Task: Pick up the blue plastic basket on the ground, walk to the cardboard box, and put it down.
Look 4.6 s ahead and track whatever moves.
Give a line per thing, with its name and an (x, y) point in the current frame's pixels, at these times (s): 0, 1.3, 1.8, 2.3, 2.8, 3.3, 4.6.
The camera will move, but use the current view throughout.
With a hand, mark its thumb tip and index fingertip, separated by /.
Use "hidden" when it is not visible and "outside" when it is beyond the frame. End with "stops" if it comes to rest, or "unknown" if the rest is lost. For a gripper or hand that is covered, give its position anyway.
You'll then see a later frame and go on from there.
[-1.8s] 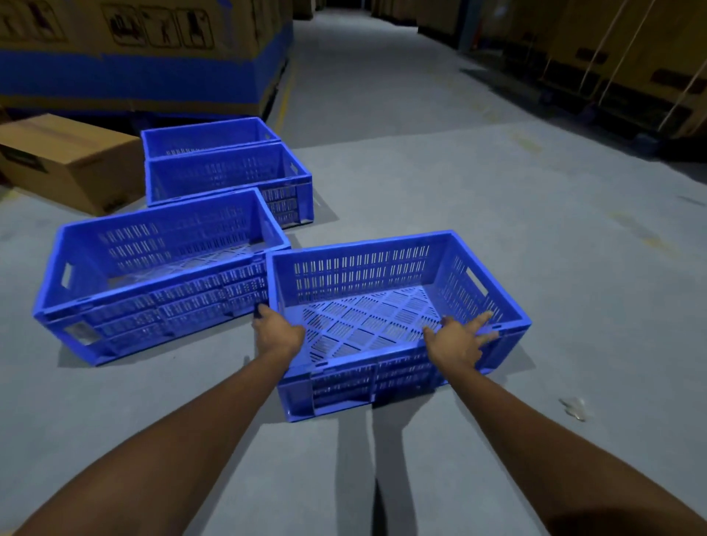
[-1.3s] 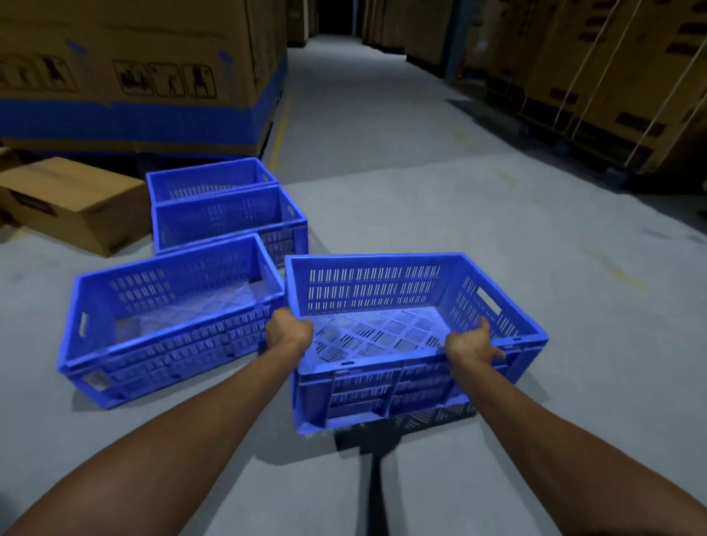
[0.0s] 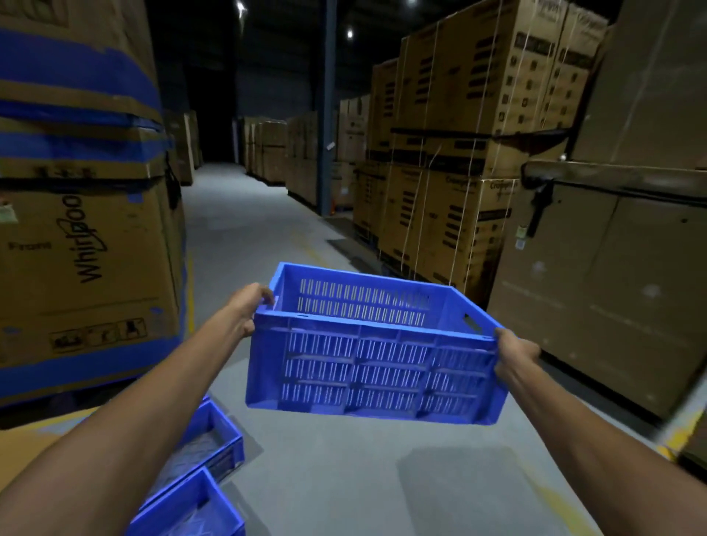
blue plastic basket: (378, 345) (453, 276) (470, 257) (511, 260) (527, 268) (533, 314) (534, 378)
left hand: (269, 307)/(274, 302) (391, 249)/(389, 250) (422, 236)/(419, 236) (472, 253)/(470, 243) (490, 262)/(488, 257) (498, 304)/(497, 298) (504, 364)/(503, 359)
right hand: (491, 332)/(501, 343) (528, 292)/(527, 292) (529, 272)/(533, 274) (568, 273)/(569, 275) (574, 285)/(579, 283) (569, 335)/(576, 331) (564, 399)/(569, 402)

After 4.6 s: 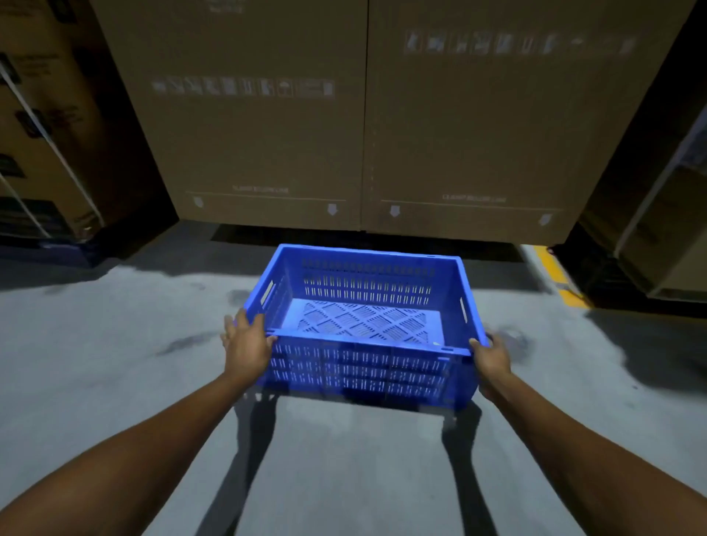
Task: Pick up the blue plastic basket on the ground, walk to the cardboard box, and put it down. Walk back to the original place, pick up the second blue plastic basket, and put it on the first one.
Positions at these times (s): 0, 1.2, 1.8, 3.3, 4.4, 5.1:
blue plastic basket: (368, 325) (362, 315) (383, 310) stops
left hand: (275, 340)/(264, 323) (337, 350)/(331, 311) (308, 83)/(277, 64) unknown
right hand: (463, 339)/(470, 334) (376, 367)/(372, 311) (328, 137)/(360, 61) unknown

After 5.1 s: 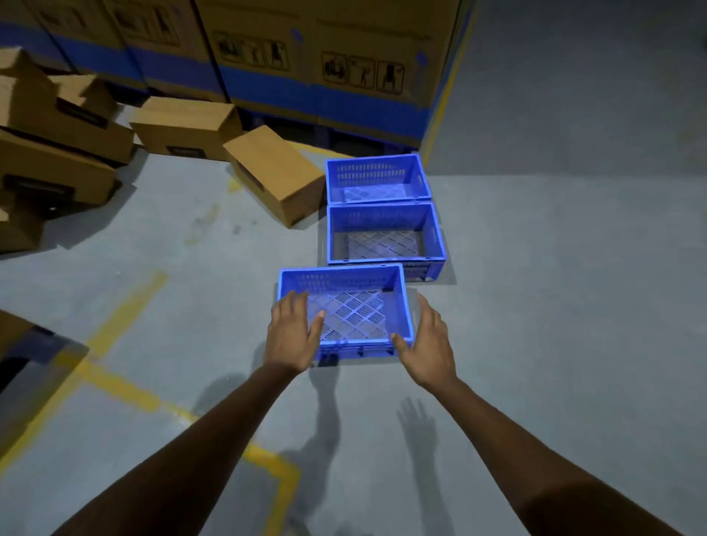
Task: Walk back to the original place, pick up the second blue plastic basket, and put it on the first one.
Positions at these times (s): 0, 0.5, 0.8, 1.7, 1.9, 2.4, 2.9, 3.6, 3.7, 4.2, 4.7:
blue plastic basket: (345, 311) (345, 311) (344, 307) (400, 296) (446, 266) outside outside outside outside outside outside
left hand: (320, 311)/(306, 297) (342, 351)/(333, 326) (334, 349)/(338, 327) (371, 299)/(355, 276) (431, 212)/(389, 237) outside outside outside outside outside outside
right hand: (395, 335)/(424, 298) (362, 347)/(375, 319) (362, 352)/(364, 331) (437, 322)/(440, 308) (511, 295)/(513, 272) outside outside outside outside outside outside

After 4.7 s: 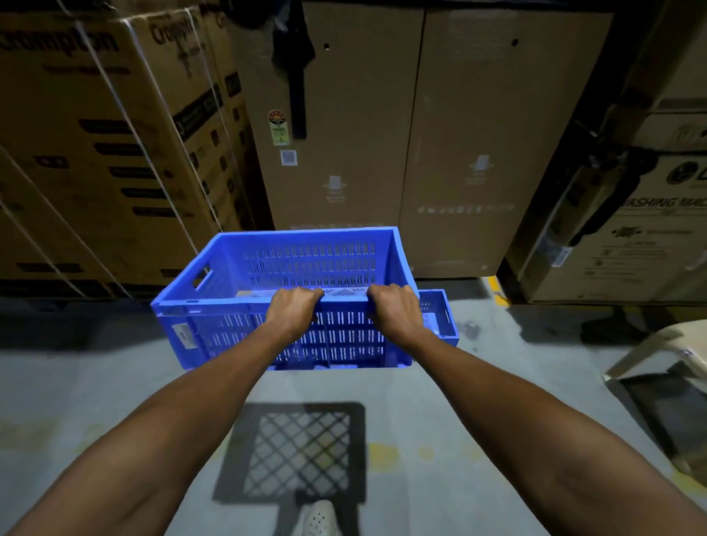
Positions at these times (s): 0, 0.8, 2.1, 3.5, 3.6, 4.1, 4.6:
blue plastic basket: (293, 298) (320, 301) (351, 312) (389, 311) (393, 311) (412, 311) (412, 308)
left hand: (306, 311)/(312, 304) (332, 307)/(336, 304) (366, 317)/(360, 311) (345, 307)/(337, 306) (350, 307)/(342, 306) (372, 308)/(364, 305) (407, 307)/(400, 294)
right hand: (384, 311)/(378, 307) (361, 313)/(364, 307) (379, 312)/(388, 319) (424, 308)/(425, 305) (429, 308)/(431, 304) (448, 307)/(451, 300) (416, 304)/(419, 296)

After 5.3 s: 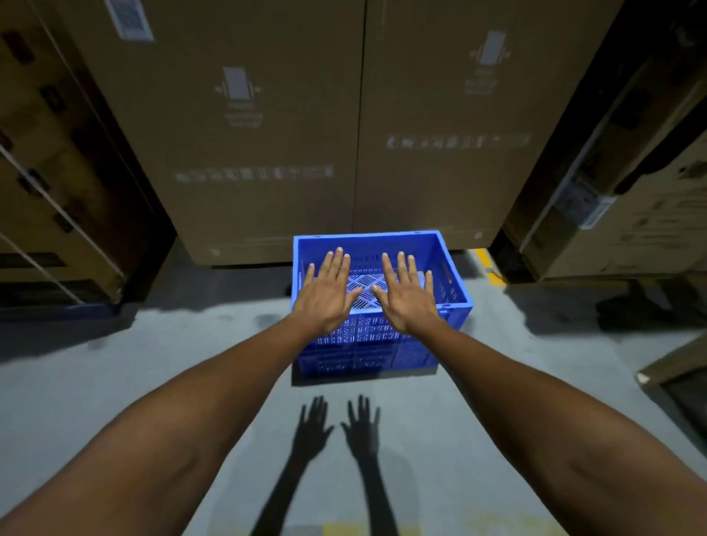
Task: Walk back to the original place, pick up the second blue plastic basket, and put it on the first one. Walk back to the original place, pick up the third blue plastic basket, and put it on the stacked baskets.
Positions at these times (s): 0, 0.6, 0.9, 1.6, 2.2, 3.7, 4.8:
left hand: (360, 286)/(343, 254) (418, 82)/outside unknown
right hand: (373, 284)/(387, 254) (534, 67)/(539, 2) unknown

